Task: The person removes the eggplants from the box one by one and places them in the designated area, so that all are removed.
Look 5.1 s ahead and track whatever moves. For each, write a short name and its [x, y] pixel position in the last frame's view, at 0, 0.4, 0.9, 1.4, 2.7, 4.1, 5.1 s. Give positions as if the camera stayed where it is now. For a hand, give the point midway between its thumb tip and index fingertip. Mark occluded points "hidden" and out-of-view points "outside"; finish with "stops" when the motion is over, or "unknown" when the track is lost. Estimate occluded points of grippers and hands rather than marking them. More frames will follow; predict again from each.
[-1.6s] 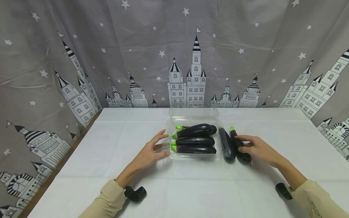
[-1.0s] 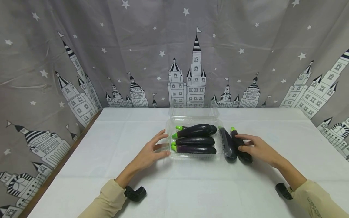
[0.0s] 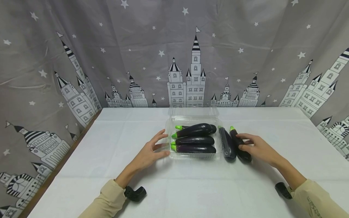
right hand: [230, 140] [230, 140] [230, 139] [232, 136] [205, 131] [186, 130] [186, 131]

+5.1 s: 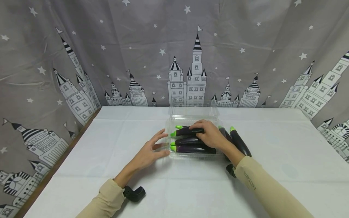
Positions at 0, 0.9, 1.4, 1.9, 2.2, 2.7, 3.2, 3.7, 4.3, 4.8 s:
dark purple eggplant with green stem: [191, 131] [193, 129] [195, 129] [199, 128] [200, 129] [202, 129] stops
right hand: [187, 131] [187, 131] [190, 129] [191, 129] [191, 130] [193, 129] stops

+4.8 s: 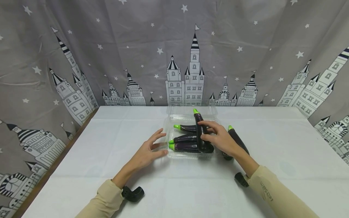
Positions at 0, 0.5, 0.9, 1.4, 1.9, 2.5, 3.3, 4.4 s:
dark purple eggplant with green stem: [201, 130] [204, 128] [212, 131] [224, 136] [235, 135] [248, 137] [251, 141] [250, 145]
right hand: [193, 129] [195, 127] [202, 128] [213, 131] [226, 130] [240, 132] [241, 137] [238, 139]

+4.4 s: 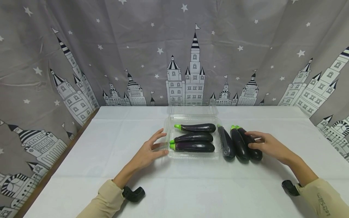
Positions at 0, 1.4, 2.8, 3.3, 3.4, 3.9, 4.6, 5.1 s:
right hand: [239, 139] [239, 139] [242, 133] [235, 133] [233, 133] [220, 133] [203, 137] [191, 136]

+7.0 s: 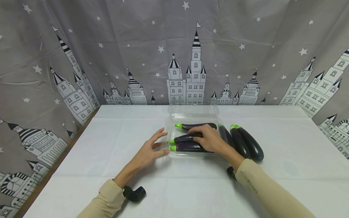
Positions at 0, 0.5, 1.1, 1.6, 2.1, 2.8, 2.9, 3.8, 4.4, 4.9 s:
dark purple eggplant with green stem: [191, 137] [191, 137] [191, 137] [191, 133] [195, 129] [199, 129] [199, 129] [203, 127] stops
right hand: [184, 136] [183, 135] [184, 136] [185, 132] [186, 129] [191, 124] [191, 124] [194, 126] stops

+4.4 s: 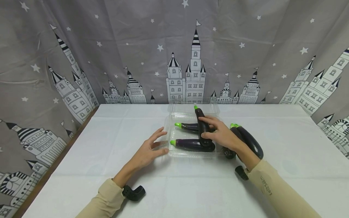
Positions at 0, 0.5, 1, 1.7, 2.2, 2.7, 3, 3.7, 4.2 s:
dark purple eggplant with green stem: [203, 125] [203, 125] [203, 124] [206, 123] [218, 126] [235, 129] [249, 132] [263, 135] [265, 138]
right hand: [193, 125] [193, 126] [193, 125] [196, 125] [208, 128] [226, 130] [239, 133] [253, 133] [257, 135]

